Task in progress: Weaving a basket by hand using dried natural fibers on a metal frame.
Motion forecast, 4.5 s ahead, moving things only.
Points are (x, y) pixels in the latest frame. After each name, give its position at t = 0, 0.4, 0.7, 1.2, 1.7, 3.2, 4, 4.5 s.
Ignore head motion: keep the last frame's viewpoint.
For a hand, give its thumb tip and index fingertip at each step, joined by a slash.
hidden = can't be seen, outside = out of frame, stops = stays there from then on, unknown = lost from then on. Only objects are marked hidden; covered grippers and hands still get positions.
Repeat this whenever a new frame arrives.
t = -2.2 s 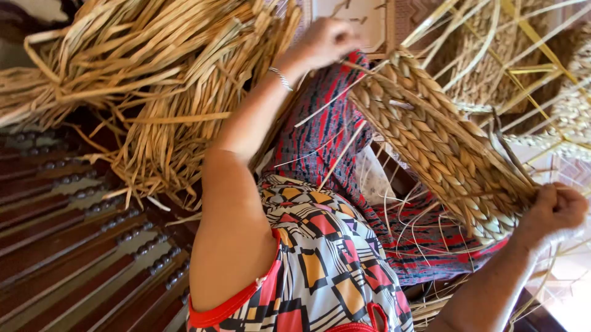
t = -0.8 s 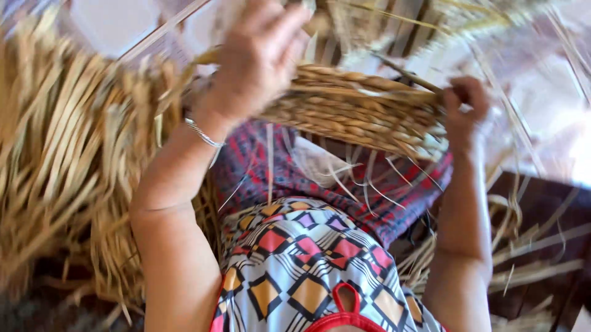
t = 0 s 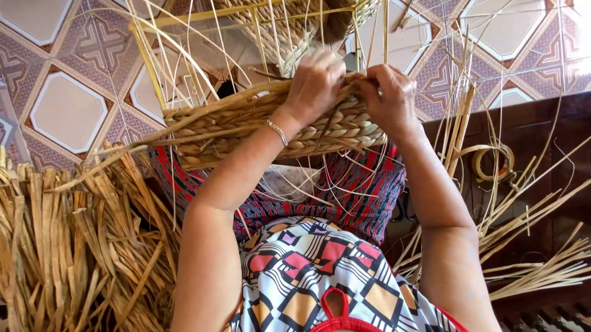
long dried fiber strand: (185, 124) (173, 129) (176, 125) (199, 132) (174, 122) (214, 130) (266, 156) (261, 160)
left hand: (354, 84)/(339, 73) (346, 69)/(341, 72) (354, 80)/(348, 75) (329, 82)/(340, 74) (303, 70)/(303, 71) (309, 79)/(321, 87) (304, 87)/(301, 60) (295, 98)/(290, 96)
right hand: (363, 80)/(368, 77) (367, 79)/(365, 75) (363, 84)/(362, 80) (357, 61)/(371, 25) (340, 84)/(338, 74) (343, 72)/(340, 56) (332, 80)/(335, 81) (332, 63)/(341, 54)

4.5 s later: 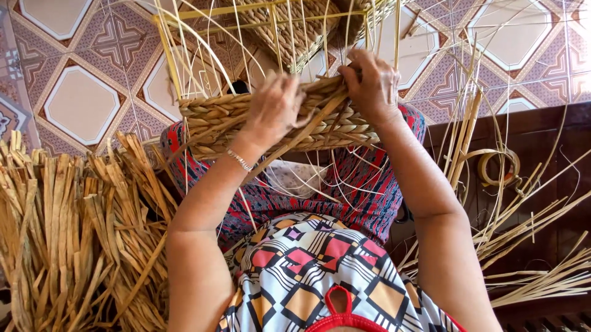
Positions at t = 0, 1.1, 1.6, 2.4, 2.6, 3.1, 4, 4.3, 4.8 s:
left hand: (304, 98)/(298, 97) (286, 61)/(284, 55) (336, 54)/(325, 58) (286, 71)/(284, 68) (286, 87)/(289, 83) (297, 106)/(294, 99) (315, 53)/(318, 52) (290, 86)/(308, 95) (287, 77)/(287, 79)
right hand: (341, 65)/(350, 57) (333, 83)/(332, 78) (340, 75)/(340, 77) (329, 67)/(329, 74) (332, 62)/(333, 71) (326, 61)/(325, 62) (331, 78)/(330, 74) (323, 76)/(322, 64) (316, 76)/(318, 78)

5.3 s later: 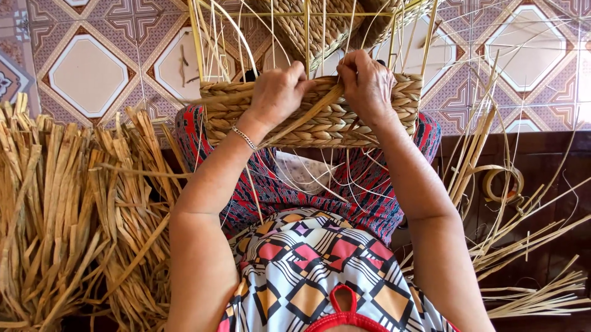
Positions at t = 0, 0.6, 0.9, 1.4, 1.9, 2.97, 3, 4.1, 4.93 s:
partly woven basket on yellow metal frame: (310, 92) (316, 94) (316, 93) (317, 93) (320, 94) (323, 94) (323, 94) (323, 99) (325, 108)
left hand: (313, 86)/(302, 83) (287, 82)/(285, 78) (319, 67)/(320, 65) (306, 67)/(315, 79) (300, 62)/(299, 48) (312, 78)/(312, 71) (318, 83)/(318, 76) (315, 61)/(311, 58) (270, 79)/(272, 79)
right hand: (340, 65)/(347, 64) (339, 72)/(335, 65) (341, 73)/(343, 67) (343, 67)/(340, 62) (337, 66)/(339, 71) (332, 76)/(335, 75) (332, 76)/(335, 74) (330, 77)/(329, 60) (327, 77)/(332, 66)

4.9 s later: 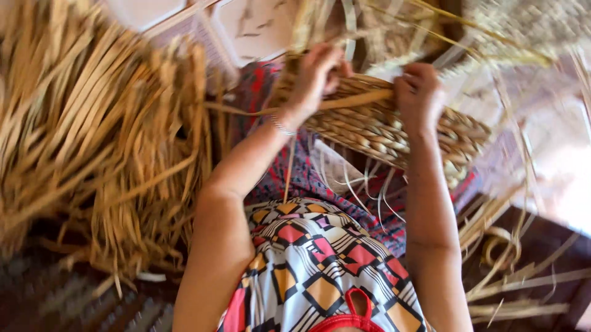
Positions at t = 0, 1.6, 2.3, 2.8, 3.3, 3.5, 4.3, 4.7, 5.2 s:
partly woven basket on yellow metal frame: (383, 106) (381, 94) (392, 107) (395, 107) (395, 106) (399, 104) (403, 107) (401, 105) (396, 106)
long dried fiber strand: hidden (227, 26) (277, 56) (263, 54) (272, 76) (271, 94) (266, 66) (270, 60) hidden
left hand: (349, 56)/(348, 57) (316, 38)/(313, 27) (362, 98)/(362, 89) (343, 61)/(337, 60) (369, 69)/(369, 74) (396, 59)/(395, 53) (351, 77)/(354, 68) (335, 101)/(342, 89) (352, 67)/(356, 69)
right hand: (399, 76)/(409, 68) (422, 72)/(426, 61) (404, 81)/(404, 79) (399, 82)/(394, 75) (404, 84)/(404, 81) (405, 82)/(403, 80) (392, 72)/(396, 70) (391, 69)/(385, 67) (390, 78)/(389, 75)

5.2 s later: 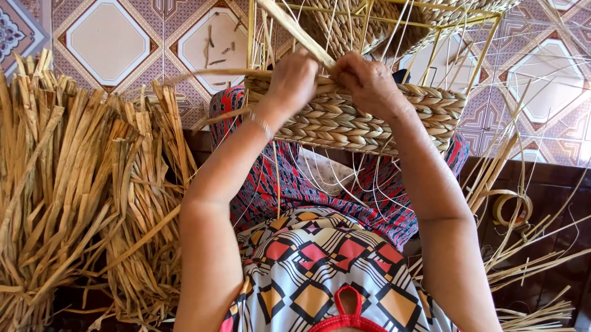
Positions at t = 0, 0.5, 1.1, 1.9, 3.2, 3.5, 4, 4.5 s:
left hand: (305, 70)/(310, 71) (312, 69)/(321, 79) (285, 83)/(292, 84) (286, 63)/(290, 62) (280, 64)/(277, 66) (287, 95)/(283, 81) (285, 101)/(289, 91) (297, 48)/(297, 51)
right hand: (340, 72)/(339, 70) (333, 67)/(333, 65) (332, 62)/(333, 72) (317, 86)/(312, 71) (316, 72)/(320, 76) (323, 62)/(327, 68) (316, 62)/(311, 60) (312, 89)/(304, 79)

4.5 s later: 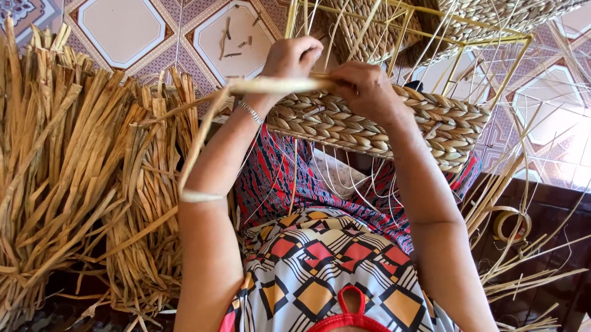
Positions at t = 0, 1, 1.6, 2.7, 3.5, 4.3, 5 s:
left hand: (319, 50)/(319, 53) (299, 59)/(286, 56) (293, 114)/(289, 88) (304, 71)/(310, 79) (291, 61)/(280, 63) (296, 53)/(299, 52) (300, 66)/(296, 60)
right hand: (332, 91)/(325, 81) (327, 71)/(330, 77) (329, 51)/(327, 53) (325, 63)/(325, 61) (320, 53)/(326, 62) (320, 69)/(317, 62) (312, 65)/(310, 65)

